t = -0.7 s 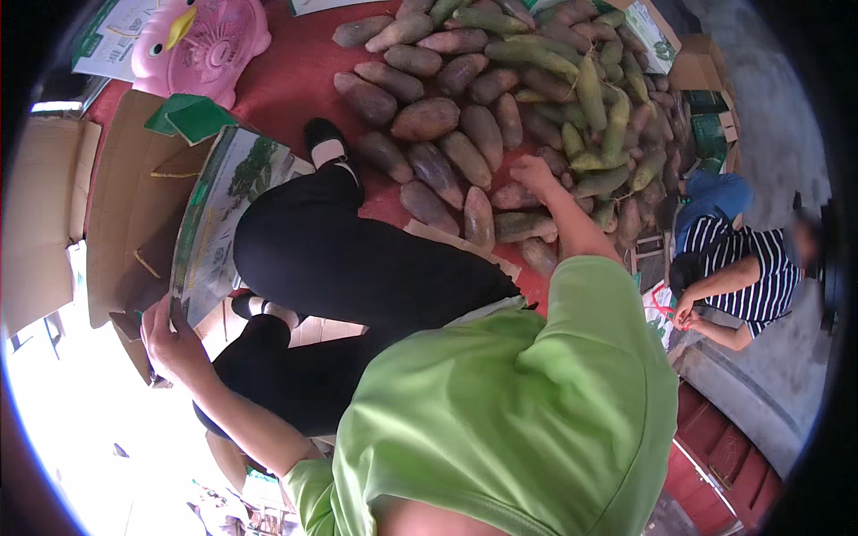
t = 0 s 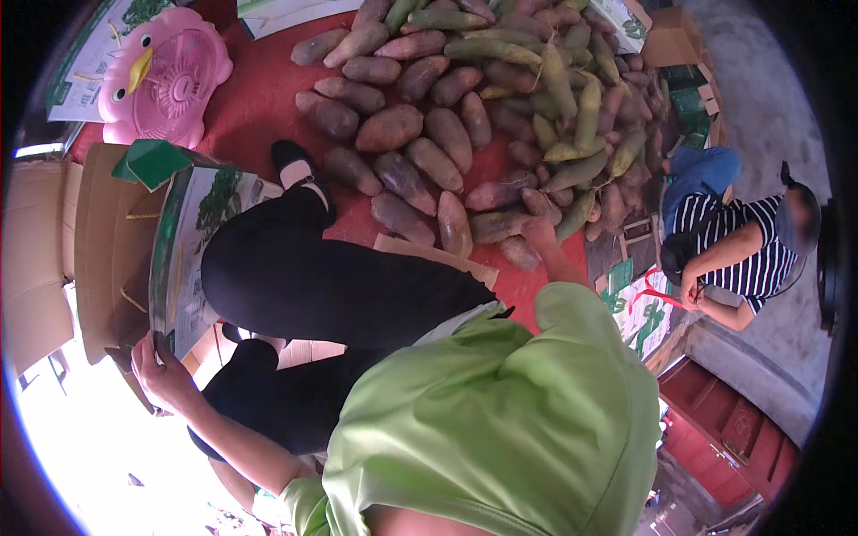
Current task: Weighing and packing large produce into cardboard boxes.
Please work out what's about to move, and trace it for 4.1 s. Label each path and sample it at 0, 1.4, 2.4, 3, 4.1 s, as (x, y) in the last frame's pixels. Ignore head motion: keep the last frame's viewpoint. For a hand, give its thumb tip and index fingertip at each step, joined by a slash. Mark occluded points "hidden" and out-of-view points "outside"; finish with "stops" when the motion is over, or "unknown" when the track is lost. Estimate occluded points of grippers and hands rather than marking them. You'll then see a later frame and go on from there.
long green fruit: (556, 78) (551, 67) (466, 119) (70, 259) hidden
left hand: (156, 340)/(149, 332) (158, 355)/(151, 349) (159, 344)/(151, 327) (163, 350)/(158, 336) (164, 357)/(159, 345)
right hand: (521, 223)/(525, 217) (537, 89)/(569, 81) (464, 142)/(478, 121) (119, 246)/(66, 221) (360, 70)/(361, 64)

